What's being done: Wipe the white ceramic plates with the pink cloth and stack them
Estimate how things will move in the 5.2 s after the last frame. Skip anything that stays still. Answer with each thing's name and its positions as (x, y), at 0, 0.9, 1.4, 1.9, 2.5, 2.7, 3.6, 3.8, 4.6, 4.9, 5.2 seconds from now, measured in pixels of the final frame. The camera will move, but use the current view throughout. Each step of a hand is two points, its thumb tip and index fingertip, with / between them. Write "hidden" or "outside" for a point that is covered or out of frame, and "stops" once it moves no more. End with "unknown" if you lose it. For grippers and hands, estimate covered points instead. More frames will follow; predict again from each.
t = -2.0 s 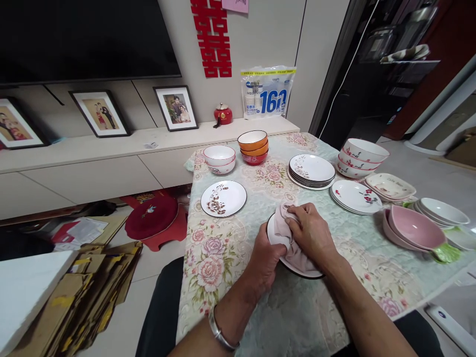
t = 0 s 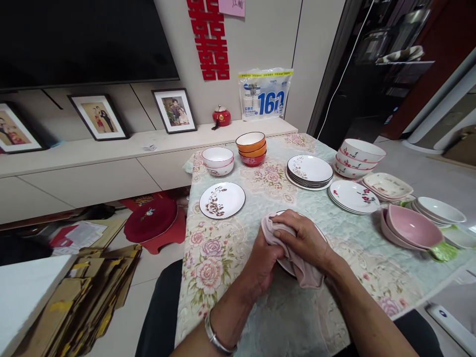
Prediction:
pink cloth: (290, 251) (291, 234) (283, 240) (295, 235) (283, 240) (290, 234) (290, 238) (290, 239) (290, 249) (290, 245) (286, 236)
right hand: (277, 230)/(268, 223) (289, 216)/(285, 209) (280, 223)/(272, 214) (295, 216)/(291, 209) (281, 221)/(271, 212) (288, 216)/(282, 209) (289, 217)/(285, 210) (289, 218)/(286, 211) (281, 229)/(272, 224) (282, 225)/(274, 221) (285, 219)/(279, 209)

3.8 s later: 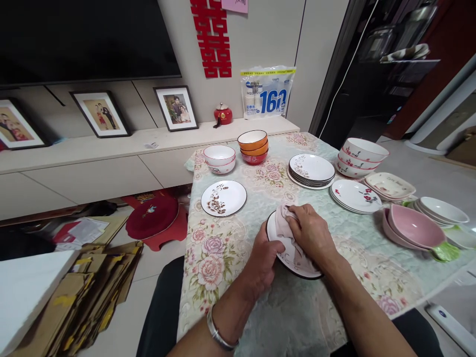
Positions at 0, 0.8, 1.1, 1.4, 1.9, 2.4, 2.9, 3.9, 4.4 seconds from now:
pink cloth: (292, 237) (291, 247) (291, 244) (288, 234) (286, 240) (295, 236) (287, 244) stops
right hand: (291, 217)/(287, 209) (282, 227)/(274, 223) (284, 224)/(276, 220) (286, 217)/(281, 208) (283, 220)/(275, 212) (297, 214)/(296, 208) (280, 223)/(271, 215) (282, 220)/(275, 212) (282, 221)/(275, 214)

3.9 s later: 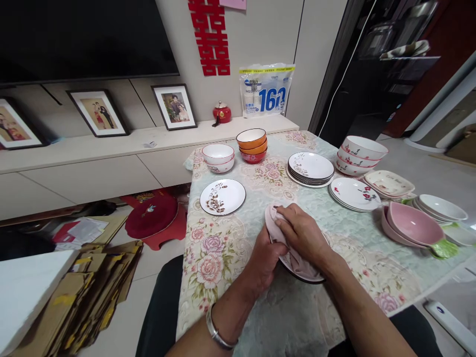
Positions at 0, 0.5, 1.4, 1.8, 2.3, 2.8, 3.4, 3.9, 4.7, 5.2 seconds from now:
pink cloth: (285, 238) (285, 239) (287, 240) (296, 233) (288, 242) (291, 246) (292, 242) (291, 246) (291, 243) (294, 241)
right hand: (281, 218)/(274, 210) (281, 219)/(274, 212) (281, 220)/(274, 213) (295, 212)/(292, 205) (282, 220)/(274, 213) (283, 222)/(277, 218) (288, 219)/(284, 214) (282, 224)/(277, 222) (283, 221)/(279, 216) (290, 218)/(286, 215)

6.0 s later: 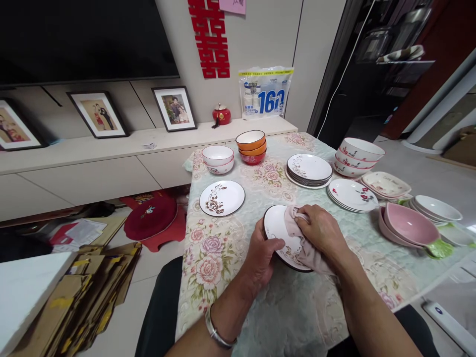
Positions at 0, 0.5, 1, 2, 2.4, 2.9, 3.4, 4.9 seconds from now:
white floral plate with dark rim: (292, 238) (294, 243) (295, 244) (296, 245) (298, 249) stops
pink cloth: (304, 241) (294, 254) (292, 255) (306, 241) (292, 248) (292, 248) (305, 241) (291, 246)
left hand: (285, 246)/(278, 216) (284, 254)/(286, 222) (285, 254)/(287, 222) (286, 253)/(285, 218) (286, 256)/(288, 225) (286, 256)/(288, 224) (288, 253)/(289, 222) (285, 252)/(284, 225)
right hand: (300, 217)/(298, 213) (276, 229)/(271, 229) (278, 227)/(272, 226) (302, 213)/(297, 209) (282, 226)/(275, 225) (282, 224)/(275, 223) (296, 217)/(292, 213) (285, 224)/(279, 223)

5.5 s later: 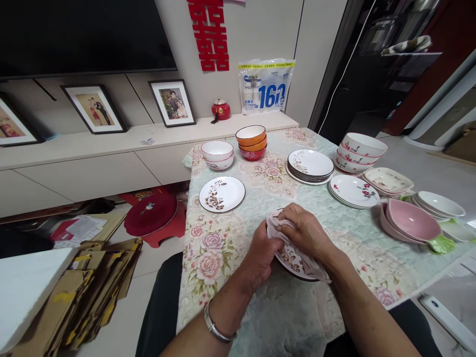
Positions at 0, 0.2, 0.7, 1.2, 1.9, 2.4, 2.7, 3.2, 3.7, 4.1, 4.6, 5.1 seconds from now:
pink cloth: (295, 245) (298, 242) (296, 244) (295, 243) (295, 244) (304, 238) (290, 243) (308, 239) (291, 245) (308, 240) (308, 238) (308, 235)
right hand: (283, 223)/(279, 224) (288, 217)/(285, 217) (283, 222)/(279, 222) (282, 222)/(278, 220) (283, 222)/(279, 220) (294, 215)/(290, 213) (283, 222)/(277, 221) (300, 212)/(297, 209) (280, 225)/(273, 225) (297, 213)/(294, 210) (301, 210)/(298, 208) (297, 212)/(294, 210)

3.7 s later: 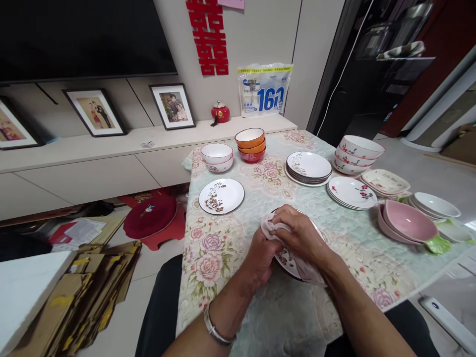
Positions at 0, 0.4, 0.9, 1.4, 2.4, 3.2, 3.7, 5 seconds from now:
pink cloth: (290, 246) (307, 241) (307, 239) (307, 236) (294, 245) (305, 245) (305, 244) (297, 247)
left hand: (286, 250)/(287, 224) (288, 251)/(288, 219) (286, 252)/(286, 215) (288, 258)/(293, 221) (286, 256)/(289, 218) (287, 255)/(291, 217) (288, 254)/(290, 218) (286, 252)/(287, 220)
right hand: (279, 226)/(272, 227) (296, 215)/(293, 212) (299, 211)/(297, 210) (295, 214)/(293, 211) (281, 222)/(277, 223) (290, 217)/(287, 214) (287, 220)/(283, 216) (281, 225)/(275, 223)

